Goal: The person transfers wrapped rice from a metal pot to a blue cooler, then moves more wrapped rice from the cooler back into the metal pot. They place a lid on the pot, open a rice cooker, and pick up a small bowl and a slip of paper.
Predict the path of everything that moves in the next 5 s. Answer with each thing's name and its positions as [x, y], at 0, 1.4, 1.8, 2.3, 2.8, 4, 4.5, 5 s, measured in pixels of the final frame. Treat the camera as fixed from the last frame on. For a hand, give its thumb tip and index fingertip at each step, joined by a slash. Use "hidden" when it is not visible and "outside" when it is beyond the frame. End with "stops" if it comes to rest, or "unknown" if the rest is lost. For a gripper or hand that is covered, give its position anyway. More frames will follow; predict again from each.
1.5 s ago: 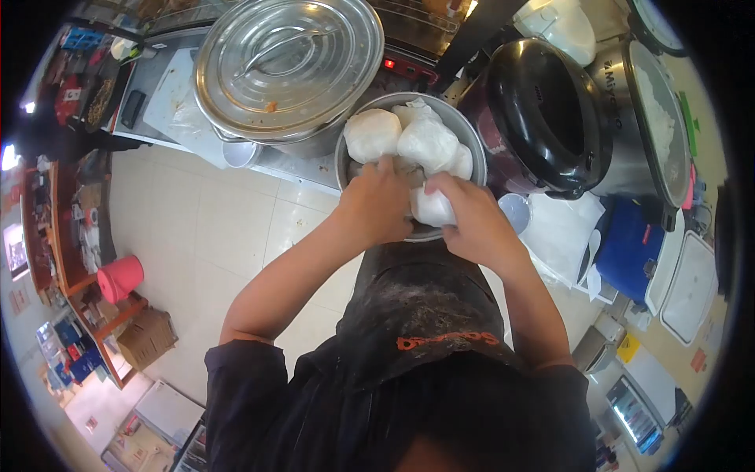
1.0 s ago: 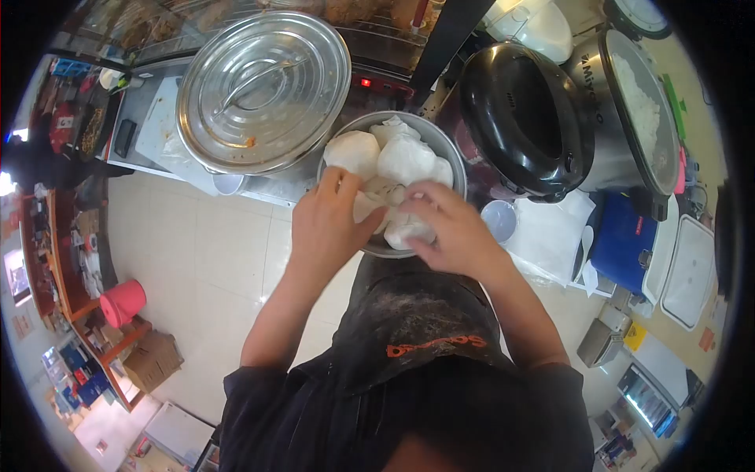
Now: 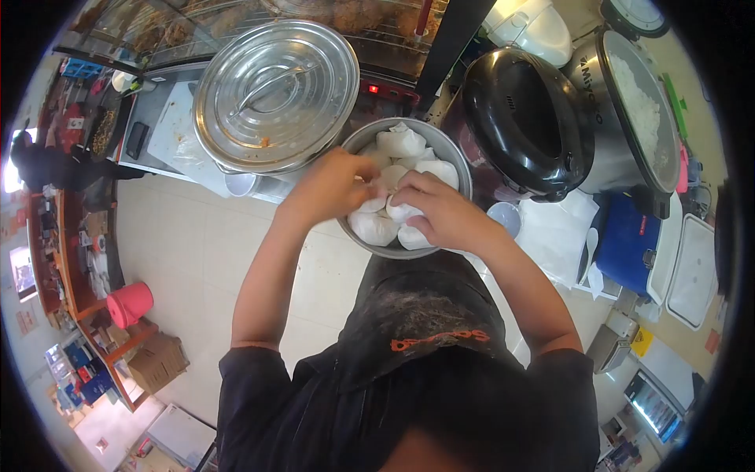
left hand: [379, 196]/[377, 181] [390, 178]/[392, 171] [384, 180]/[396, 157] [365, 219]/[368, 178] [349, 207]/[379, 180] [367, 195]/[380, 174] [403, 221]/[397, 213] [578, 264]/[582, 260]
right hand: [413, 228]/[397, 209] [409, 154]/[393, 126] [417, 145]/[406, 122] [431, 159]/[420, 138] [423, 162]/[411, 141] [401, 189]/[395, 180] [640, 289]/[649, 277] [647, 253]/[651, 246]

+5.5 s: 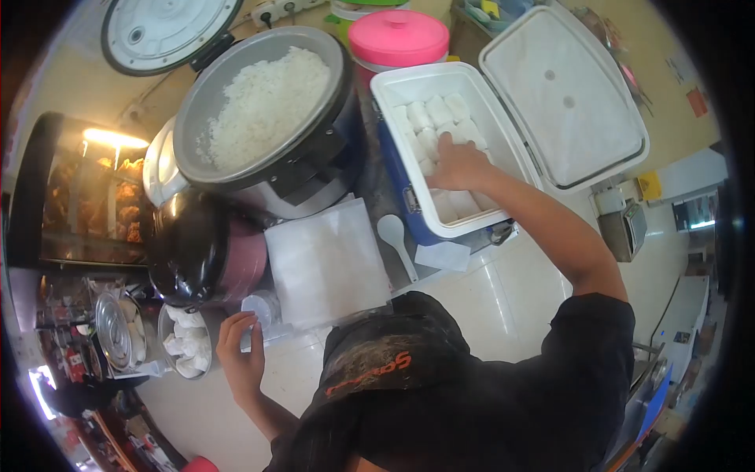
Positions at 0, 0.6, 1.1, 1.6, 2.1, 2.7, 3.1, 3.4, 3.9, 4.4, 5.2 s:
paper-wrapped rice bundle: hidden [452, 170] [451, 167] [334, 272] [303, 325] [153, 330] [164, 324] [172, 320] [162, 330] stops
paper-wrapped rice bundle: hidden hidden hidden hidden hidden [467, 167] [247, 268] [157, 349] [175, 325] stops
left hand: [254, 327]/[253, 322] [227, 341]/[224, 337] [230, 341]/[227, 337] [292, 342]/[290, 275] [292, 344]/[295, 302] [161, 339]/[140, 331] [176, 333]/[167, 321] [175, 334]/[156, 318] [169, 340]/[159, 326] [181, 342]/[164, 320] [177, 338]/[155, 318]
right hand: [426, 186]/[447, 150] [453, 188]/[436, 162] [455, 184]/[449, 160] [355, 291]/[319, 219] [477, 211]/[453, 187] [484, 176]/[460, 151] [267, 295]/[243, 235] [166, 358]/[146, 339] [178, 327]/[168, 315] [216, 358]/[193, 348] [521, 171]/[518, 153]

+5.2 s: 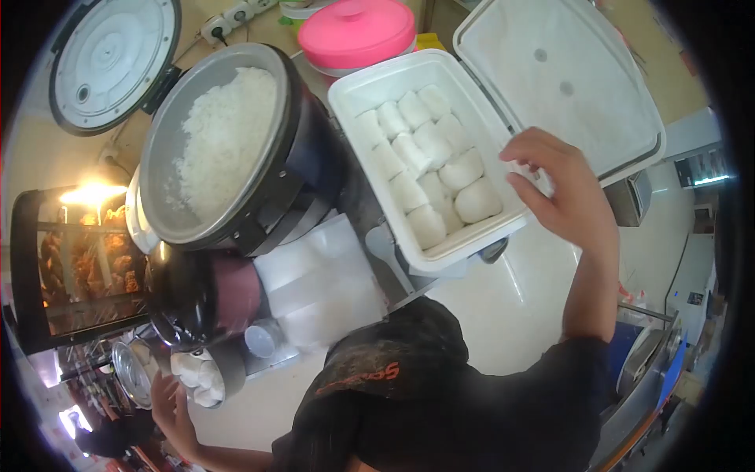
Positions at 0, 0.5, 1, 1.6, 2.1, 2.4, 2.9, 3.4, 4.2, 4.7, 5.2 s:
round metal pot: [208, 373] [208, 373] [208, 373] [208, 373] [208, 373] [208, 373] [208, 373] [208, 373] [193, 378] [244, 440] [475, 382]
paper-wrapped rice bundle: [426, 225] hidden hidden [458, 199] [231, 362] [201, 406] [203, 385] [209, 388] stops
paper-wrapped rice bundle: [478, 201] [462, 206] [480, 185] [508, 149] [497, 266] [240, 397] [170, 380] [184, 383] stops
left hand: [186, 388]/[163, 372] [418, 228]/[425, 225] [433, 210]/[433, 196] [448, 218]/[462, 201] [208, 390]/[213, 345] [187, 408]/[183, 404] [201, 400]/[189, 396] [201, 400]/[176, 399] [185, 389]/[183, 381] [218, 448]/[217, 433] [398, 383]/[396, 370]
right hand: [509, 189]/[505, 168] [467, 218]/[469, 193] [444, 219]/[440, 193] [512, 166]/[511, 121] [519, 296]/[480, 210] [242, 404]/[229, 380] [163, 378]/[162, 373] [178, 399]/[168, 391] [211, 352]/[213, 343] [282, 417]/[277, 403] [488, 367]/[493, 355]

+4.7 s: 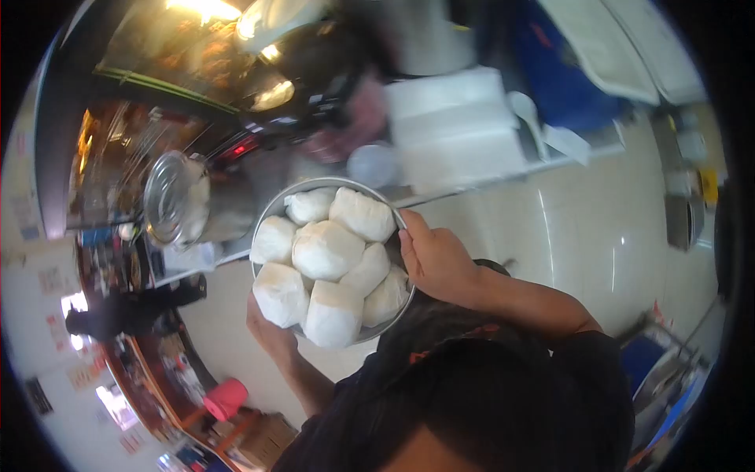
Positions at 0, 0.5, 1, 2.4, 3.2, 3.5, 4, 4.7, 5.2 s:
round metal pot: [333, 262] [600, 262] [538, 185] hidden hidden hidden hidden hidden hidden
left hand: [261, 296]/[264, 279] [513, 259]/[501, 256] [498, 175]/[484, 177] unknown
right hand: [403, 238]/[403, 214] [594, 269]/[601, 255] [536, 197]/[539, 193] [577, 238]/[578, 236] [329, 316]/[323, 309] [256, 323]/[250, 321] [197, 328]/[193, 328] [151, 287]/[146, 284] [132, 258]/[130, 252]

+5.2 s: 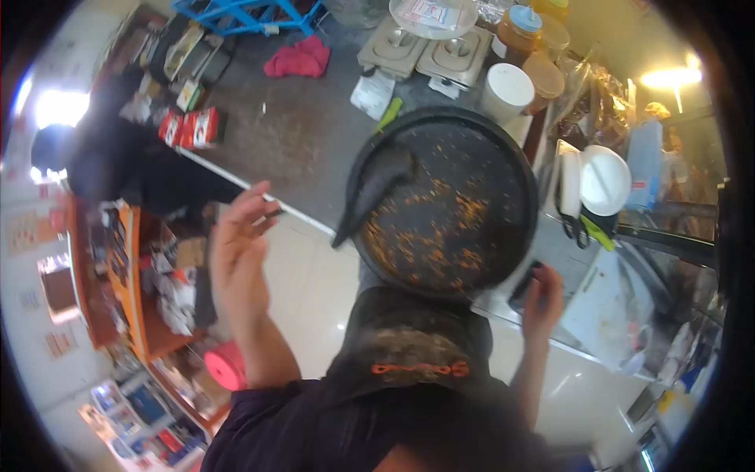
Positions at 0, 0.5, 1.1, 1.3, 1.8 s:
left hand: [263, 241]/[255, 196] [355, 103]/[345, 85] [359, 112]/[348, 93] stops
right hand: [537, 285]/[545, 268] [488, 350]/[510, 341] [435, 433]/[456, 437] [421, 441]/[440, 442] [415, 407]/[429, 404]

